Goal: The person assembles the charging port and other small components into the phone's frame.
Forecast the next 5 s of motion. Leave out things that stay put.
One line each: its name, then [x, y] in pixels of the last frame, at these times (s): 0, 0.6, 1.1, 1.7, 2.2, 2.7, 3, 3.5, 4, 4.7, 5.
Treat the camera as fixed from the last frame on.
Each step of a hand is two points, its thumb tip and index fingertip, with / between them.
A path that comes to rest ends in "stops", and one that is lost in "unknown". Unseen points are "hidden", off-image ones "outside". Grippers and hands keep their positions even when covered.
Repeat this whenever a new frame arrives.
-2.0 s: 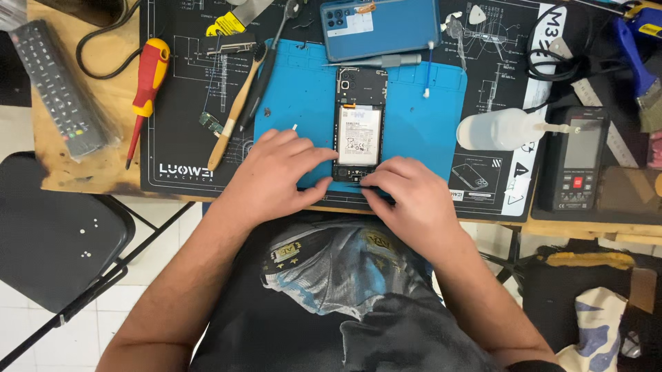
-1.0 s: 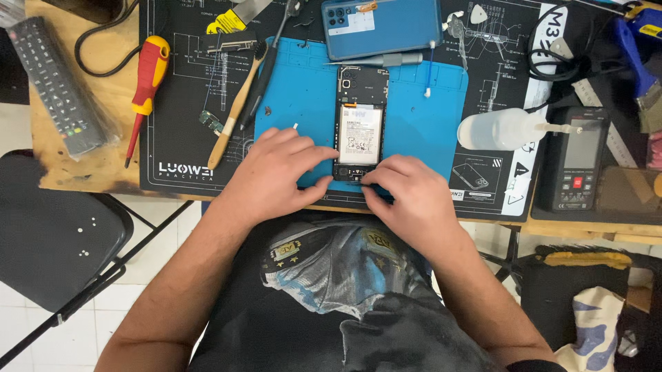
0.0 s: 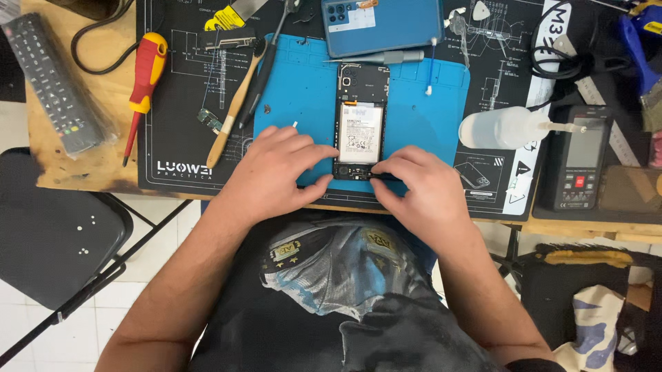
black tweezers: [389, 179] [398, 172] [400, 179] [382, 170] [378, 169] [373, 176] [376, 171] [401, 163] [408, 177] [413, 172] [409, 170]
left hand: [327, 175]/[334, 154] [329, 177]/[334, 158] [331, 174]/[334, 165] [332, 175]/[331, 174] [333, 175]/[331, 174] [334, 174]/[332, 175] [334, 173]/[333, 174] [333, 174]/[334, 173] [330, 174]/[338, 160] stops
right hand: [377, 176]/[376, 170] [389, 171]/[383, 165] [387, 179]/[386, 173] [374, 169]/[374, 167] [375, 169]/[374, 167] [374, 168]/[374, 174] [374, 167]/[370, 168] [386, 165]/[389, 159] [396, 179]/[393, 172] [402, 174]/[397, 166] [398, 174]/[393, 165]

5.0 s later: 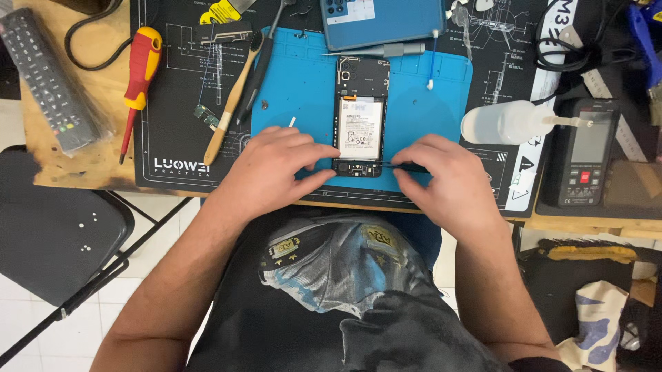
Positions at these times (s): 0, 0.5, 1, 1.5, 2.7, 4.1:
black tweezers: [410, 166] [403, 165] [393, 166] [390, 164] [385, 175] [385, 166]
left hand: [330, 170]/[338, 154] [330, 170]/[337, 154] [329, 171]/[337, 155] [329, 170]/[337, 154] [349, 172]/[353, 170] [333, 176]/[335, 139]
right hand: [398, 170]/[394, 161] [392, 164]/[387, 161] [385, 164]/[379, 162] [383, 163]/[374, 160] [375, 174]/[364, 169] [380, 164]/[372, 162]

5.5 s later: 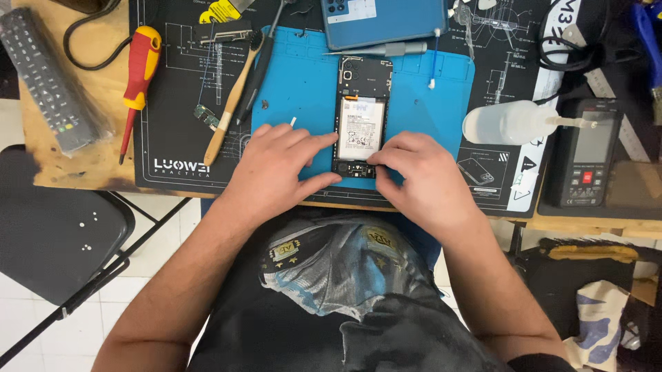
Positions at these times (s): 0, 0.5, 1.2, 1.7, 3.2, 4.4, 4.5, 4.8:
opened phone frame with battery: [363, 117] [363, 117] [363, 117] [363, 117] [362, 118] [354, 140] [354, 140] [356, 128]
black tweezers: [385, 166] [403, 168] [390, 164] [382, 163] hidden [412, 155] [411, 156] [423, 156]
left hand: [334, 177]/[336, 138] [333, 176]/[337, 138] [335, 179]/[336, 139] [337, 179]/[336, 138] [336, 178]/[336, 134] [322, 164]/[321, 118] [325, 162]/[321, 120] [318, 143]/[318, 112]
right hand: [382, 165]/[371, 162] [390, 169]/[386, 161] [385, 164]/[387, 174] [382, 162]/[384, 172] [376, 164]/[392, 140] [396, 175]/[389, 129] [395, 172]/[391, 128] [393, 150]/[388, 131]

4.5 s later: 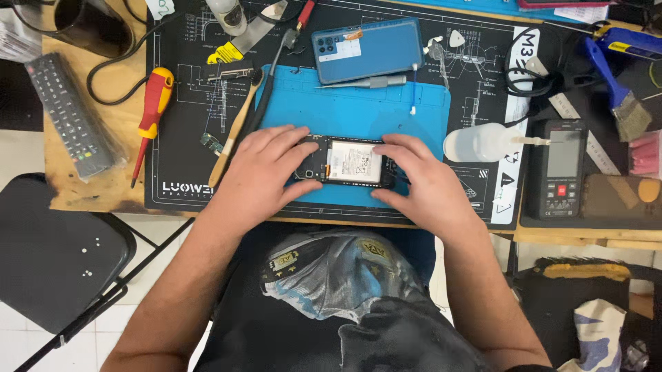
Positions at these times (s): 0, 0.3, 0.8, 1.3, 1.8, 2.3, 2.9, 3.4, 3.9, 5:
opened phone frame with battery: [345, 161] [346, 150] [350, 147] [351, 147] [350, 148] [349, 152] [345, 151] [344, 150] [348, 148] [350, 149]
black tweezers: [398, 175] [408, 174] [417, 170] [419, 174] [418, 174] [411, 169] [375, 153] [389, 146] [392, 161] [391, 152]
left hand: [320, 182]/[316, 144] [313, 165]/[313, 137] [305, 150]/[313, 137] [303, 151]/[312, 141] [302, 151]/[310, 137] [306, 148]/[309, 127] [306, 146]/[308, 125] [305, 145]/[307, 124] [307, 142]/[307, 116] [326, 179]/[313, 115]
right hand: [384, 189]/[378, 150] [381, 170]/[375, 153] [389, 149]/[392, 143] [391, 151]/[393, 149] [390, 150]/[391, 147] [384, 151]/[395, 137] [353, 143]/[353, 134] [375, 127]/[365, 127] [367, 161]/[371, 142] [385, 149]/[376, 134]

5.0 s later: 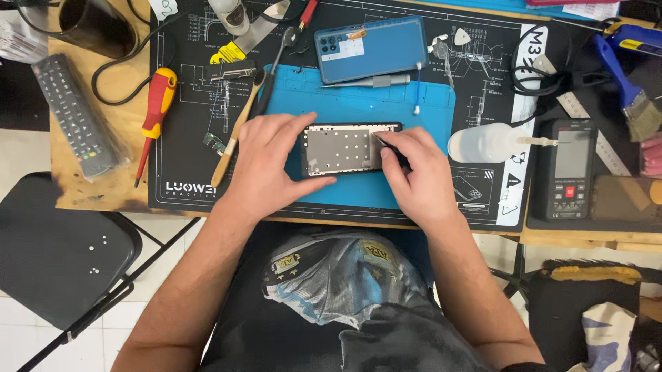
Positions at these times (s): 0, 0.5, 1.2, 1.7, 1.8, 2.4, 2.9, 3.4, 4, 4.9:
black tweezers: [394, 152] [390, 158] [340, 175] [345, 169] [345, 169] [347, 168] [345, 169] [359, 148] stops
right hand: [388, 148]/[379, 134] [380, 154]/[370, 139] [335, 174]/[327, 167] [343, 167]/[339, 162] [343, 167]/[338, 164] [344, 164]/[339, 165] [344, 167]/[338, 165] [356, 147]/[350, 140] [349, 144]/[343, 138] [350, 142]/[347, 140]

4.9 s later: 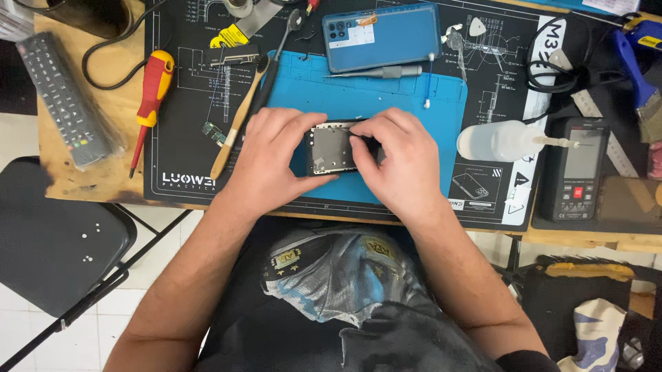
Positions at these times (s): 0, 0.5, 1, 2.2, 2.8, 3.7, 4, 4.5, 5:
black tweezers: [367, 142] [363, 143] [364, 142] [363, 142] [364, 142] [377, 141] [388, 145] [415, 151] [408, 140]
right hand: [357, 136]/[354, 133] [354, 138]/[349, 133] [353, 136]/[350, 134] [354, 138]/[349, 133] [354, 138]/[352, 137] [364, 133]/[362, 132] [374, 139]/[374, 138] [403, 148]/[401, 140] [413, 146]/[401, 112]

